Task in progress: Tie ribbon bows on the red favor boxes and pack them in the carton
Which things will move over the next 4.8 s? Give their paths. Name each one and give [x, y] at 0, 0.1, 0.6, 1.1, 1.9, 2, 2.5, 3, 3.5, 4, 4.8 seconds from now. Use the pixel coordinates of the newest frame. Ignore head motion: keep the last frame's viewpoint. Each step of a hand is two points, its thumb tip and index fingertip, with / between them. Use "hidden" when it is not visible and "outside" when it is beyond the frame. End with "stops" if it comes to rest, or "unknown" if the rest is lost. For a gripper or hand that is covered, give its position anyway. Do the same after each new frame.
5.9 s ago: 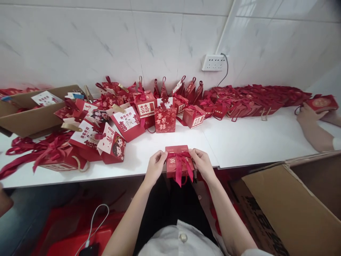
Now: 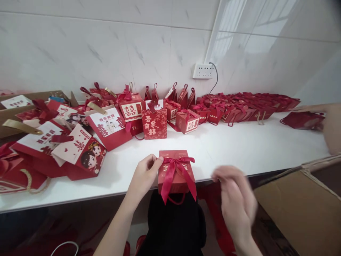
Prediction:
red favor box with ribbon bow and red cord handle: [175, 171] [175, 171] [174, 171] [175, 174] [177, 211] [175, 217] [181, 240] [207, 254] outside outside outside
left hand: [163, 157]/[154, 170] [162, 158]/[154, 169] [159, 159]/[153, 172] [149, 161]/[154, 170] [181, 238]/[188, 242] [185, 253]/outside outside [178, 233]/[177, 240] outside outside outside
right hand: [212, 164]/[198, 172] [204, 156]/[199, 170] [188, 157]/[194, 170] [184, 195]/[185, 154] [179, 224]/[211, 183] [178, 236]/[211, 190] outside/[217, 204] [208, 255]/[244, 213] outside/[308, 241] outside outside

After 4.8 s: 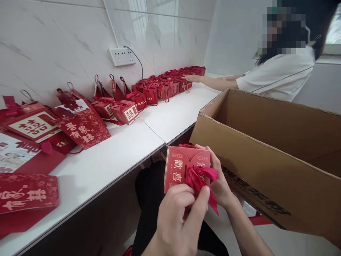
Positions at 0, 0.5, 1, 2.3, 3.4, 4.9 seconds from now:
red favor box with ribbon bow and red cord handle: [188, 171] [204, 162] outside [242, 128] [215, 143] hidden
left hand: [197, 193]/[209, 188] [173, 147]/[173, 153] [234, 130]/[243, 118] [239, 133]/[235, 131] [238, 132]/[234, 133] [243, 146]/[236, 137]
right hand: [198, 174]/[208, 149] [209, 172]/[222, 141] outside [244, 131]/[255, 118] [230, 160]/[226, 141] unknown

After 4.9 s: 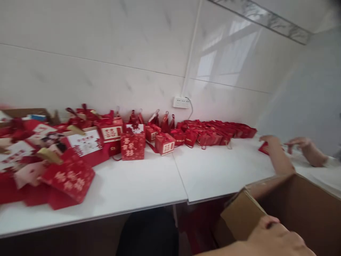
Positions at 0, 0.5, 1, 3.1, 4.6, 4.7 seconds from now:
red favor box with ribbon bow and gold rope handle: hidden outside outside hidden [123, 196] [119, 198]

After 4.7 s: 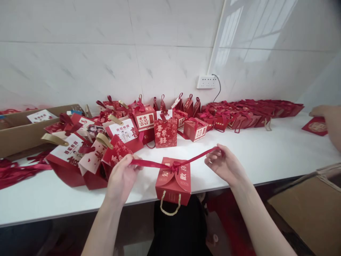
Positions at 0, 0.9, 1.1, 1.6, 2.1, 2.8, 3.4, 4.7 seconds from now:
red favor box with ribbon bow and gold rope handle: [174, 181] [174, 206] [173, 202] [176, 187] [172, 180] [172, 178] [174, 184] [174, 187]
left hand: [133, 156]/[133, 161] [150, 104]/[160, 104] [136, 121]/[136, 117] [164, 169]/[160, 173] [164, 160]/[159, 165] [159, 163]/[151, 170] [159, 169]/[148, 182] [156, 175]/[162, 173]
right hand: [215, 144]/[222, 154] [204, 104]/[196, 116] [233, 139]/[251, 164] [184, 179]/[193, 185] [188, 169]/[194, 179] [188, 170]/[192, 178] [190, 169]/[192, 172] [170, 162]/[173, 156]

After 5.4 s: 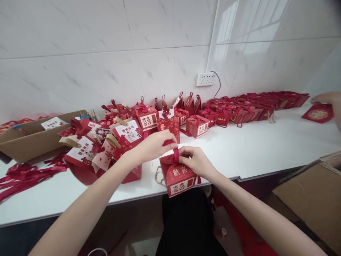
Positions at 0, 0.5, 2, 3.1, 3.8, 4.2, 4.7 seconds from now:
left hand: [177, 145]/[175, 147] [173, 156]/[173, 157] [173, 158]/[177, 166] [163, 173]/[164, 170] [169, 166]/[165, 181] [172, 172]/[166, 180] [169, 175]/[163, 182]
right hand: [175, 158]/[173, 160] [176, 156]/[176, 158] [181, 161]/[179, 164] [194, 162]/[195, 164] [187, 165]/[192, 169] [188, 162]/[192, 170] [190, 164]/[192, 170]

